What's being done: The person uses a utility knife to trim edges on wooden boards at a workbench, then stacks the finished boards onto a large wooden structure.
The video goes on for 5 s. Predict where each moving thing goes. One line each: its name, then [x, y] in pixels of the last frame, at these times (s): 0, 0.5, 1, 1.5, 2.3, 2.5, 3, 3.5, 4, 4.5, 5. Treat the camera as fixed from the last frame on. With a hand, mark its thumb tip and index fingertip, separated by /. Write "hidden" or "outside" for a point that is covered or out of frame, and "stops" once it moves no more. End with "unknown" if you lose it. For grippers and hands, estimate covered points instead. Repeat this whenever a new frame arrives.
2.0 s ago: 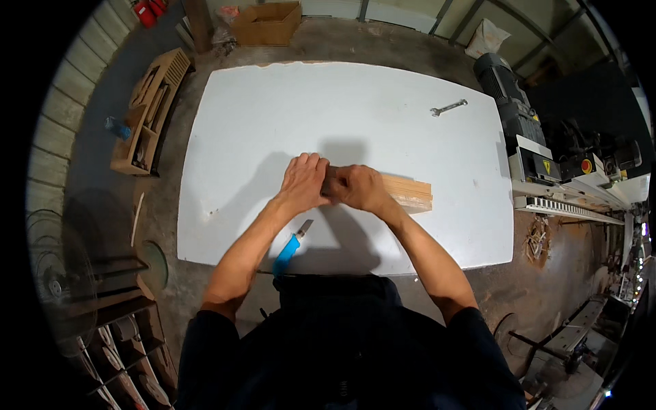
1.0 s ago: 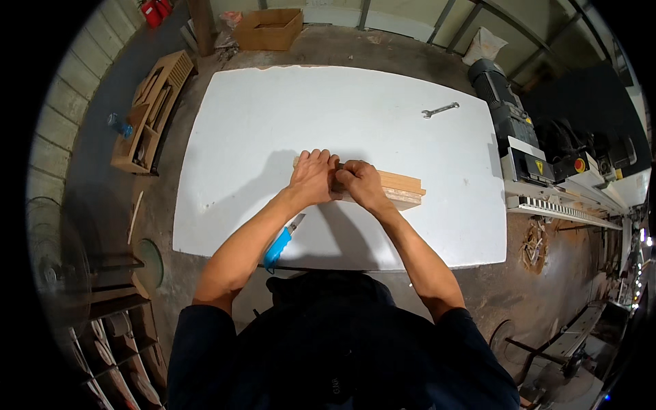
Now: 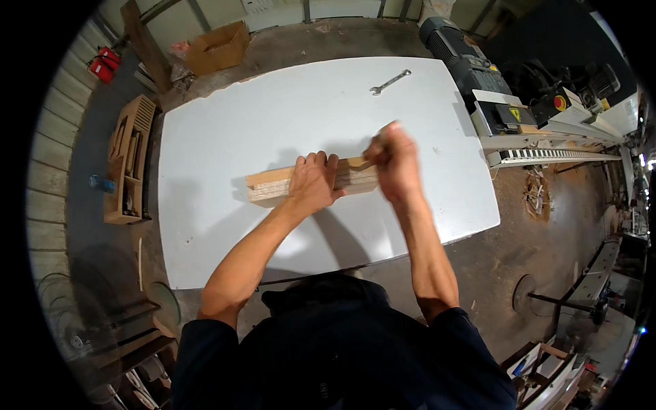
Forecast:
bundle of wooden boards with raw edges: [313, 182] [317, 173] [285, 177] [263, 184] [245, 186] [249, 183] [247, 184] [250, 184] [219, 162] [192, 146] [199, 145]
thin edge banding strip: [364, 160] [532, 181] [522, 222] [516, 239] hidden hidden hidden hidden hidden hidden hidden
left hand: [343, 191]/[332, 163] [336, 183]/[334, 148] [296, 187]/[295, 156] [264, 190]/[261, 148] [223, 213]/[197, 192] [231, 210]/[208, 191] [241, 203]/[216, 170] [260, 194]/[246, 161] [222, 170]/[214, 155] [184, 146]/[188, 147] [229, 160]/[217, 147]
right hand: [402, 122]/[393, 143] [548, 181]/[529, 182] [485, 266]/[485, 269] [508, 250]/[510, 249] [295, 171]/[313, 139] [299, 177]/[314, 144] [298, 174]/[315, 143] [300, 175]/[313, 145] [348, 201]/[354, 188] [402, 249]/[405, 244] [411, 186]/[423, 173]

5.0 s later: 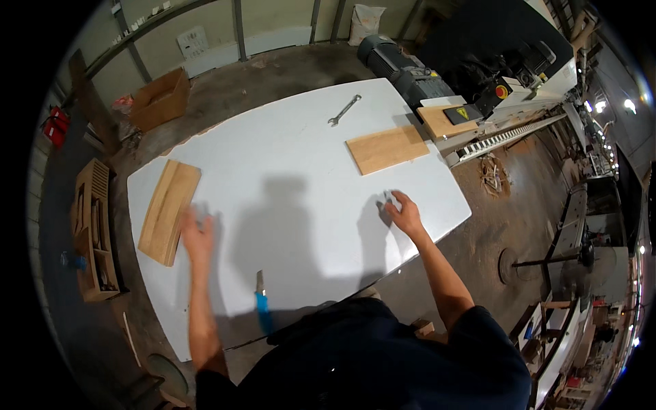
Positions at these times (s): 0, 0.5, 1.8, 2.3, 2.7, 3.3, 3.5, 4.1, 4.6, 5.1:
light wooden board: [387, 150] [370, 170] [352, 205] [364, 197] [373, 191] [369, 194] [371, 176] [378, 186] [405, 158] [429, 148]
light wooden board: [447, 120] [447, 120] [426, 166] [399, 184] [386, 186] [382, 189] [391, 185] [390, 188] [410, 166] [427, 165]
left hand: [203, 221]/[187, 210] [356, 203]/[342, 185] [379, 194]/[374, 189] [335, 222]/[325, 209] [369, 202]/[351, 186] [336, 216]/[330, 217] [336, 217]/[329, 216] [337, 221]/[330, 215] [349, 203]/[346, 184] [363, 199]/[373, 180]
right hand: [383, 206]/[390, 191] [357, 202]/[367, 176] [396, 194]/[393, 197] [408, 191]/[404, 196] [374, 190]/[370, 169] [397, 177]/[397, 167] [410, 172]/[410, 165] [414, 178]/[412, 168] [435, 145]/[434, 135] [454, 133]/[455, 123]

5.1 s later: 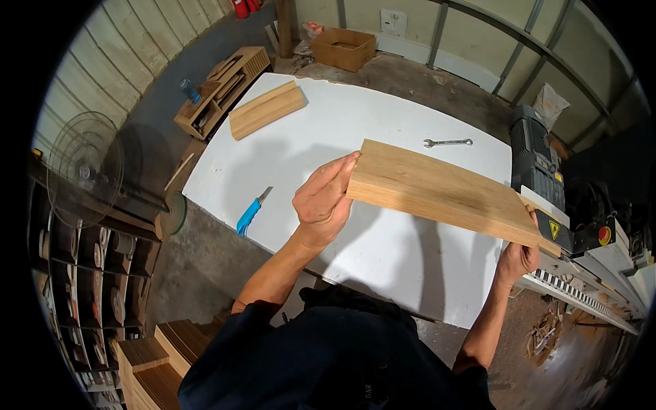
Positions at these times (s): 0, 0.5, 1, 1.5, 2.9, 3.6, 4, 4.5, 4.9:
light wooden board: [451, 190] [436, 194] [405, 181] [399, 229] hidden hidden hidden hidden hidden
light wooden board: [447, 214] [431, 204] [399, 195] [396, 232] hidden hidden hidden hidden hidden
light wooden board: hidden hidden hidden hidden [529, 223] [446, 229] [410, 228] [398, 225] [398, 226]
left hand: [351, 179]/[357, 159] [346, 179]/[349, 161] [345, 182]/[346, 172] [346, 201]/[346, 196] [345, 213]/[344, 199] [407, 232]/[408, 227] [357, 216]/[362, 213] [355, 209]/[354, 208] [355, 210]/[356, 207]
right hand: [518, 225]/[526, 215] [496, 231]/[501, 221] [446, 216]/[449, 209] [450, 237]/[451, 248] [499, 235]/[489, 235] [418, 249]/[413, 253] [446, 255]/[439, 260] [441, 255]/[441, 256] [436, 253]/[434, 254]

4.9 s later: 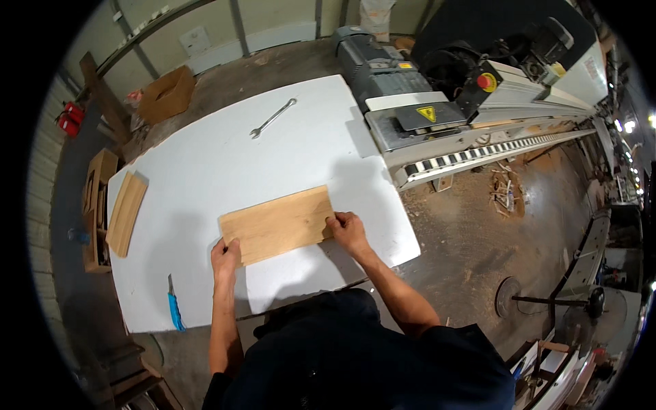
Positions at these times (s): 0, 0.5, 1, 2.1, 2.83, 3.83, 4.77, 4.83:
light wooden board: hidden [465, 126] [465, 126] [287, 211] [279, 223] stops
left hand: [237, 240]/[238, 236] [233, 244]/[231, 235] [223, 243]/[213, 233] [246, 240]/[248, 229] [237, 241]/[238, 236] [232, 245]/[231, 239] [214, 242]/[201, 232] [217, 240]/[205, 229]
right hand: [330, 219]/[331, 219] [330, 216]/[330, 216] [402, 142]/[386, 154] [354, 199]/[351, 201] [331, 213]/[330, 210] [337, 208]/[334, 207] [393, 138]/[373, 147] [389, 136]/[374, 143]

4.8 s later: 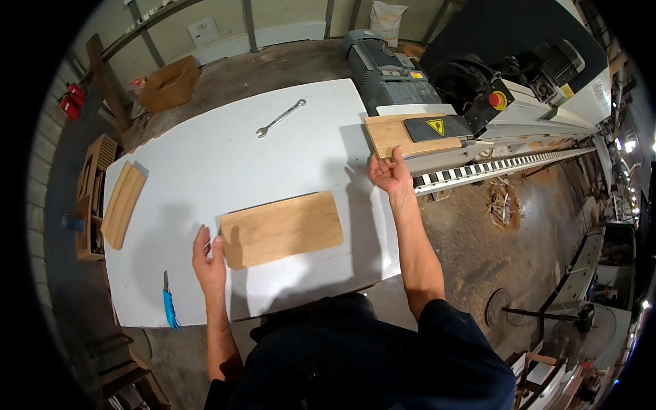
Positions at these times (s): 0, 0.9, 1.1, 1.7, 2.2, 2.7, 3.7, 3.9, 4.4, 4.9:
light wooden board: hidden hidden hidden hidden [272, 206] [275, 207] [281, 201] [277, 193] [276, 190] [272, 186]
light wooden board: hidden hidden hidden hidden [274, 211] [277, 213] [283, 207] [279, 200] [278, 197] [274, 193]
light wooden board: hidden hidden hidden hidden [276, 217] [279, 219] [285, 214] [281, 206] [280, 204] [277, 200]
light wooden board: hidden hidden hidden hidden [278, 221] [282, 224] [288, 221] [284, 213] [283, 211] [280, 207]
light wooden board: [282, 229] hidden hidden hidden [280, 228] [283, 231] [287, 227] [283, 219] [282, 217] [278, 213]
light wooden board: [411, 134] [288, 226] [283, 225] [282, 223] [283, 234] [286, 237] [292, 234] [289, 229] stops
left hand: [220, 239]/[207, 226] [237, 244]/[241, 234] [226, 240]/[218, 233] [241, 232]/[241, 233] [244, 252]/[223, 230] [249, 251]/[216, 225] [245, 253]/[219, 218] [244, 248]/[219, 213] [243, 246]/[217, 209] [241, 245]/[215, 208]
right hand: [400, 146]/[384, 152] [355, 226]/[351, 227] [358, 230]/[361, 230] [330, 211]/[332, 211] [334, 226]/[341, 193] [327, 230]/[339, 192] [341, 229]/[349, 201] [339, 226]/[347, 198] stops

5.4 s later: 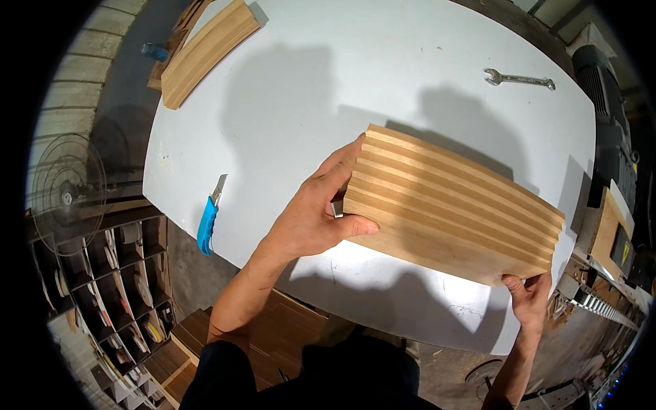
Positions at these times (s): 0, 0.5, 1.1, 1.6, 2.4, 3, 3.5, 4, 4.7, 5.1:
light wooden board: [474, 163] [478, 153] [446, 239] [423, 250] [423, 248] [427, 240] [452, 222] [457, 203] [460, 203] [468, 210]
light wooden board: [469, 176] [474, 166] [442, 249] [419, 280] [419, 281] [417, 279] [448, 232] [453, 213] [456, 213] [461, 218]
light wooden board: [465, 190] [469, 179] [437, 260] [415, 290] [416, 292] [412, 293] [444, 242] [449, 223] [452, 223] [455, 227]
light wooden board: [461, 203] [465, 191] [433, 270] [412, 300] [412, 303] [407, 306] [440, 252] [445, 233] stops
light wooden board: [457, 216] [461, 203] [428, 279] [408, 309] [408, 313] [403, 318] [436, 261] [441, 242] stops
light wooden board: [448, 241] [449, 236] [423, 289] [405, 318] [405, 323] [399, 329] [431, 274] [437, 254] [440, 252] [435, 254]
left hand: [379, 234]/[368, 141] [381, 222]/[373, 135] [357, 265]/[333, 200] [352, 278]/[331, 224] [355, 283]/[332, 223] [339, 280]/[322, 232] [343, 249]/[320, 189] [356, 242]/[329, 176] [370, 250]/[341, 182] [366, 261]/[350, 197]
right hand: [505, 282]/[529, 245] [510, 274]/[531, 236] [492, 301]/[530, 265] [469, 316]/[519, 278] [465, 323]/[520, 277] [460, 317]/[511, 276] [486, 291]/[525, 253] [500, 279]/[515, 246] [502, 275]/[512, 258] [511, 274]/[518, 261]

